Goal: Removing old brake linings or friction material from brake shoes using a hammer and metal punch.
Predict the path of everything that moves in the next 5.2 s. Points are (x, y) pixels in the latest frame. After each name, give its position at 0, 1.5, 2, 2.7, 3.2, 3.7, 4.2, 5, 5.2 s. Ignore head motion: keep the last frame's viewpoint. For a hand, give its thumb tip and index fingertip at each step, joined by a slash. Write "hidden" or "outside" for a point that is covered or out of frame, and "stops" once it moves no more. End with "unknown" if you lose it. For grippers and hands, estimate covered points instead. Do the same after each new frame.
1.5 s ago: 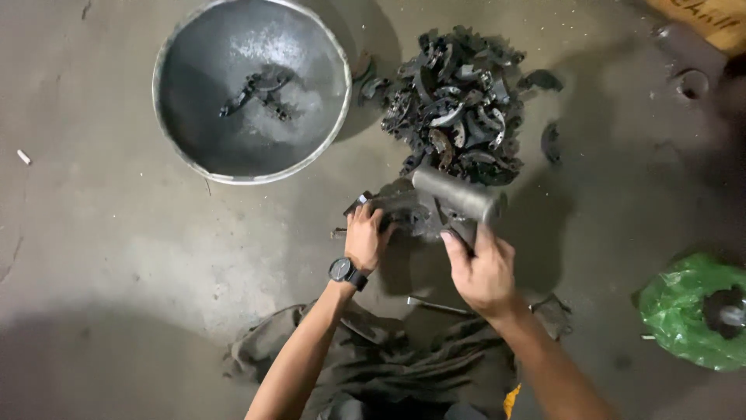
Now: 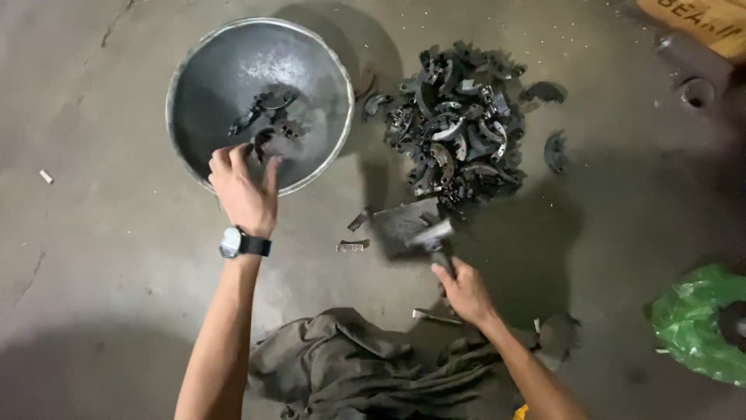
metal hammer: (438, 250) (493, 241) (479, 252) (441, 232) (437, 223) (432, 228) (437, 232) (443, 237) (445, 230)
dark curved brake shoe: hidden hidden (418, 140) (281, 144) hidden hidden hidden hidden hidden
gray curved brake shoe: hidden hidden hidden hidden (386, 133) (411, 153) (403, 195) (399, 236) (398, 233)
left hand: (278, 166)/(257, 152) (360, 175)/(363, 149) (426, 166)/(433, 153) (303, 159)/(283, 141) (391, 150)/(384, 138) (399, 172)/(406, 173) (387, 212)/(392, 209) (395, 242)/(388, 235) (397, 240)/(391, 229)
right hand: (437, 263)/(447, 273) (480, 256)/(480, 266) (470, 268)/(469, 277) (433, 250)/(442, 254) (424, 250)/(441, 243) (425, 247)/(438, 250) (433, 251)/(445, 254) (440, 257)/(454, 261) (434, 250)/(452, 242)

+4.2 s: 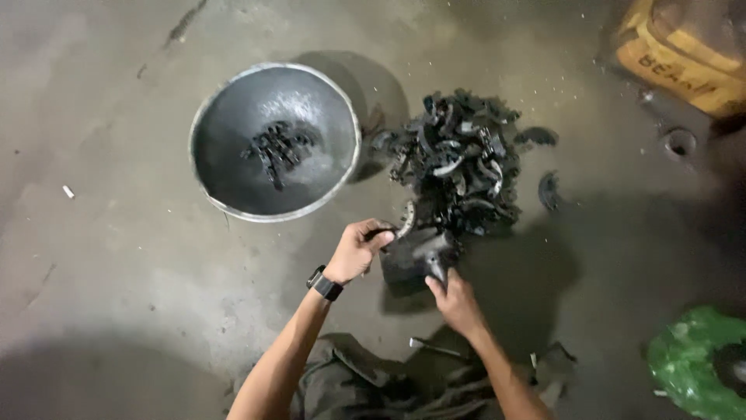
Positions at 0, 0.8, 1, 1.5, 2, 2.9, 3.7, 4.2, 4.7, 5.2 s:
metal hammer: (436, 260) (441, 264) (443, 256) (473, 264) (440, 267) (437, 264) (454, 266) (457, 284) (447, 283) (426, 268)
gray curved brake shoe: (404, 222) (399, 262) (399, 258) (400, 262) (344, 223) hidden hidden hidden hidden hidden
dark curved brake shoe: hidden hidden hidden hidden hidden (386, 176) (398, 270) stops
left hand: (389, 237)/(394, 235) (395, 267)/(388, 260) (397, 265)/(392, 254) (399, 269)/(390, 266) (328, 238)/(319, 230) (397, 181)/(391, 180) (388, 277)/(391, 259) (396, 271)/(388, 261) (397, 270)/(386, 265) (391, 272)/(380, 267)
right hand: (431, 278)/(442, 282) (438, 283)/(452, 288) (432, 275)/(449, 268) (444, 272)/(457, 274) (432, 282)/(443, 286) (428, 282)/(438, 279) (445, 284)/(453, 292) (433, 287)/(446, 278) (434, 278)/(445, 271) (431, 280)/(441, 280)

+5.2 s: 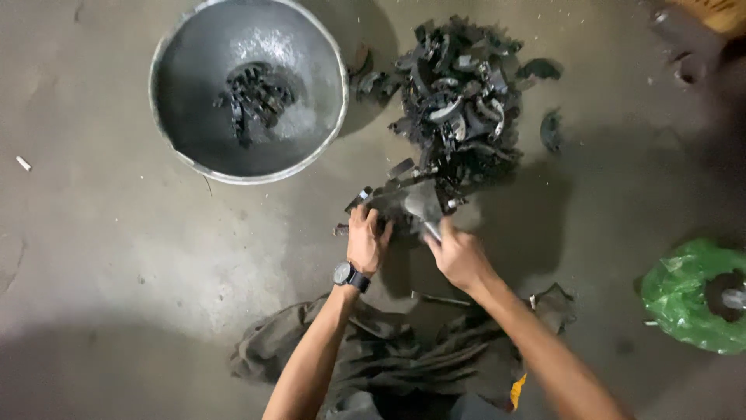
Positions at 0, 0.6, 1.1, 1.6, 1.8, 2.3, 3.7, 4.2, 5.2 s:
metal hammer: (428, 218) (432, 217) (437, 206) (432, 213) (421, 207) (447, 203) (457, 196) (460, 194) (434, 215)
dark curved brake shoe: (393, 220) (335, 188) hidden hidden hidden hidden hidden hidden hidden
dark curved brake shoe: (371, 82) (371, 82) (371, 82) (371, 95) (388, 167) (397, 194) (394, 205) (395, 207) hidden
left hand: (390, 225)/(378, 221) (328, 199)/(313, 189) (377, 161)/(373, 143) (371, 116)/(361, 103) (379, 184)/(363, 173) (386, 209)/(398, 186) (401, 228)/(396, 212) (400, 231)/(395, 217) (389, 139)/(394, 122)
right hand: (433, 230)/(443, 230) (430, 236)/(440, 241) (430, 227)/(442, 225) (425, 227)/(438, 221) (421, 222)/(431, 209) (442, 221)/(449, 232) (443, 215)/(451, 207) (446, 212)/(454, 202) (427, 232)/(436, 237)

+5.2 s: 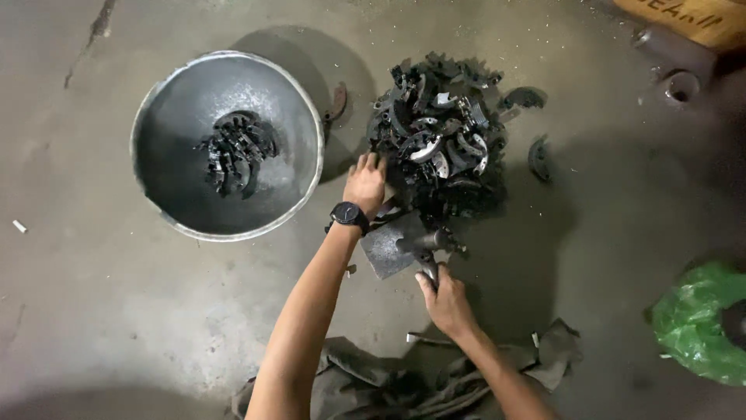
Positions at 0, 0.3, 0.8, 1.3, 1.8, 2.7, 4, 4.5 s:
metal hammer: (425, 258) (430, 257) (445, 254) (482, 251) (491, 261) (475, 251) (429, 251) (425, 249)
dark curved brake shoe: (378, 157) (359, 196) (388, 251) (392, 255) (389, 257) (389, 261) hidden hidden
left hand: (376, 183)/(380, 165) (364, 205)/(356, 200) (387, 258)/(376, 250) (389, 259)/(377, 252) (385, 260)/(373, 255) (385, 264)/(369, 265) (363, 214)/(352, 203) (349, 135)/(335, 119)
right hand: (420, 277)/(430, 280) (425, 277)/(432, 271) (435, 278)/(453, 267) (446, 270)/(455, 261) (452, 274)/(459, 267) (444, 274)/(466, 265) (424, 273)/(438, 274) (424, 271)/(439, 275)

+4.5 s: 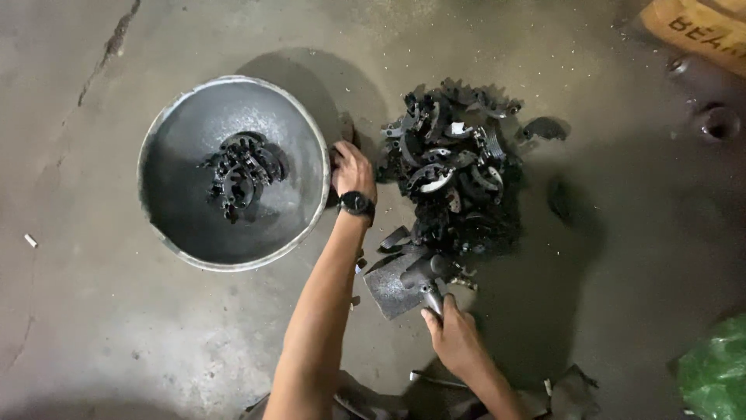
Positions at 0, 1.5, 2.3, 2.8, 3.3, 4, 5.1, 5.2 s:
metal hammer: (428, 287) (445, 310) (449, 331) (449, 340) (444, 348) (432, 304) (481, 307) (491, 309)
rusty brake shoe: (346, 134) (374, 290) (387, 303) (383, 300) (384, 304) (382, 304) (380, 301) (386, 296)
left hand: (355, 160)/(341, 144) (380, 293)/(374, 278) (396, 298)/(382, 288) (391, 298)/(380, 284) (390, 298)/(376, 287) (387, 298)/(372, 298) (387, 310)/(384, 296) (390, 311)/(392, 297)
right hand: (425, 311)/(441, 315) (443, 321)/(451, 326) (430, 330)/(453, 322) (440, 331)/(453, 321) (433, 337)/(444, 327) (432, 326)/(445, 323) (465, 314)/(476, 320) (472, 315)/(479, 323)

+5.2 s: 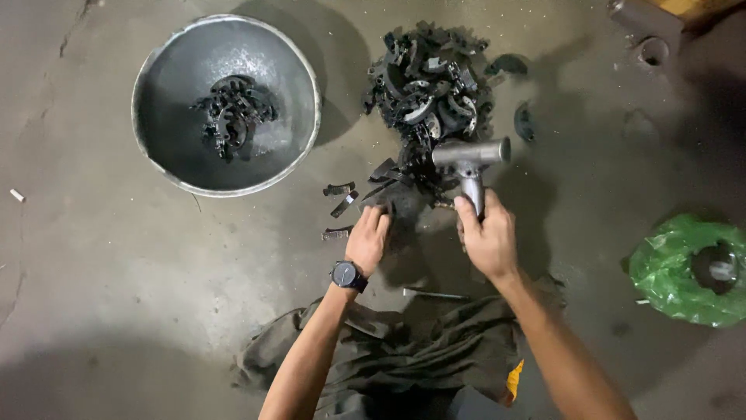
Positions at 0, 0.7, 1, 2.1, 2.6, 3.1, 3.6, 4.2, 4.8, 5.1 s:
metal hammer: (471, 180) (439, 229) (428, 212) (517, 219) (517, 219) (516, 216) (513, 216) (457, 222) (433, 196) (438, 207)
metal punch: (432, 294) (432, 294) (432, 294) (425, 296) (452, 245) (364, 193) (381, 194) (387, 195) (375, 195) (368, 186)
left hand: (384, 230)/(385, 216) (389, 231)/(382, 215) (384, 229)/(377, 214) (363, 226)/(366, 199) (421, 250)/(430, 223) (374, 203)/(370, 197) (390, 203)/(380, 196) (391, 204)/(386, 195) (388, 200)/(384, 193) (381, 193)/(376, 191)
right hand: (456, 202)/(462, 213) (425, 241)/(428, 233) (419, 233)/(430, 228) (432, 302)/(436, 285) (445, 236)/(444, 232) (507, 232)/(529, 222) (494, 224)/(496, 222) (450, 236)/(456, 225) (432, 212)/(436, 186) (434, 224)/(438, 205)

